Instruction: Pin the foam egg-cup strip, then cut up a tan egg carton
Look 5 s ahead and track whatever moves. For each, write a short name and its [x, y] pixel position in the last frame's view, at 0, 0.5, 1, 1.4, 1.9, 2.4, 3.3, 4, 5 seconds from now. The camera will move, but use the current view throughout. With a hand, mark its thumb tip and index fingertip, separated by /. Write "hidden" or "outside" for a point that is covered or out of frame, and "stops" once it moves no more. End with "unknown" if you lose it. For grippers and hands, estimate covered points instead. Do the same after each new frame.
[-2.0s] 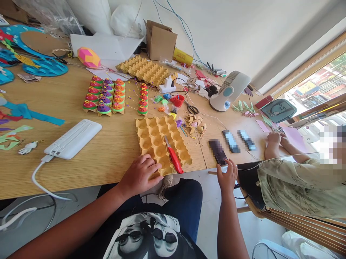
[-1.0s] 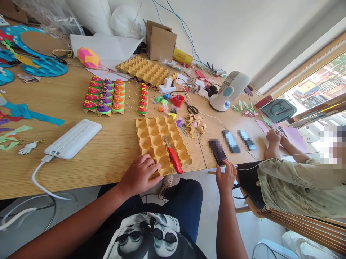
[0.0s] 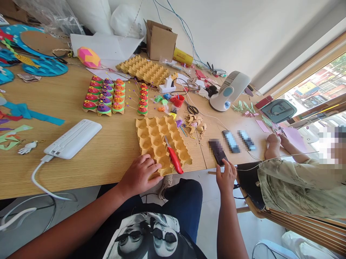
right hand: [219, 165]/[222, 160] [220, 165]/[223, 160] [219, 159]/[222, 153] [218, 156]/[220, 152] [213, 165]/[217, 158] [215, 156]/[225, 151] [212, 149]/[218, 140] [176, 176]/[180, 164] [179, 172]/[174, 162]

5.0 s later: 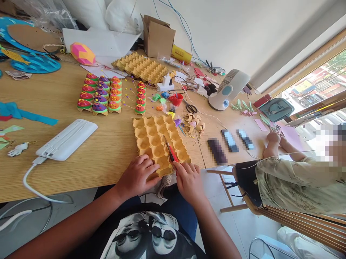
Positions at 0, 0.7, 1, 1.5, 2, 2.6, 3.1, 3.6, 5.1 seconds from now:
red utility knife: [173, 155] [176, 165] [176, 166] [179, 166] [174, 161] [174, 161] [174, 161] [174, 161] [176, 179]
right hand: [178, 172]/[173, 162] [180, 179]/[177, 164] [178, 178]/[177, 160] [180, 175]/[179, 160] [205, 155]/[208, 150] [211, 147]/[218, 139] [210, 147]/[217, 139] unknown

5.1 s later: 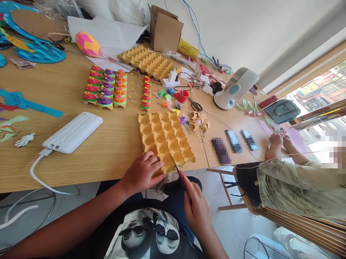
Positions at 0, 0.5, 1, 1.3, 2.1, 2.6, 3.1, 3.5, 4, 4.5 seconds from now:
red utility knife: [181, 177] [182, 179] [181, 181] [181, 183] [182, 184] [182, 185] [182, 185] [181, 182] [183, 182] [183, 184]

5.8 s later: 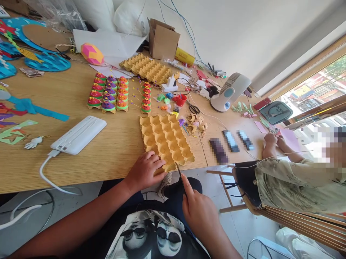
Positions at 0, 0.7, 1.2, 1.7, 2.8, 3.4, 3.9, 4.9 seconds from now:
red utility knife: [183, 183] [182, 187] [181, 187] [180, 186] [182, 188] [185, 194] [183, 186] [178, 246]
right hand: [188, 197]/[183, 175] [187, 199]/[183, 178] [183, 195]/[180, 179] [182, 195]/[180, 179] [186, 201]/[182, 182] [187, 203]/[184, 184] [185, 194]/[182, 175] [194, 237]/[178, 221]

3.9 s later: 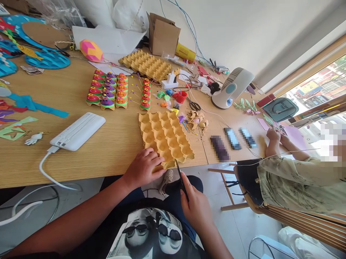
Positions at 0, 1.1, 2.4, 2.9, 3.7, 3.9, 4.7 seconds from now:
red utility knife: [182, 183] [173, 243] [178, 178] [177, 178] [175, 174] [177, 179] [176, 179]
right hand: [184, 192]/[182, 172] [190, 235]/[174, 218] [180, 188]/[179, 168] [178, 188]/[177, 168] [176, 185]/[176, 164] [178, 191]/[176, 168] [176, 188]/[175, 165]

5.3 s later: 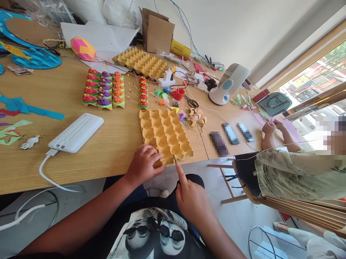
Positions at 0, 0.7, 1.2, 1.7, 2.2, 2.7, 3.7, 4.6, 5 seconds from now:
red utility knife: [179, 176] [178, 169] [180, 177] [178, 178] [178, 178] [178, 179] [180, 186] [180, 178] [180, 178]
right hand: [181, 186]/[178, 165] [179, 179]/[178, 158] [180, 189]/[179, 168] [178, 187]/[177, 170] [178, 188]/[176, 171] [178, 188]/[176, 171] [181, 197]/[179, 177] [181, 187]/[180, 167] [181, 187]/[180, 167]

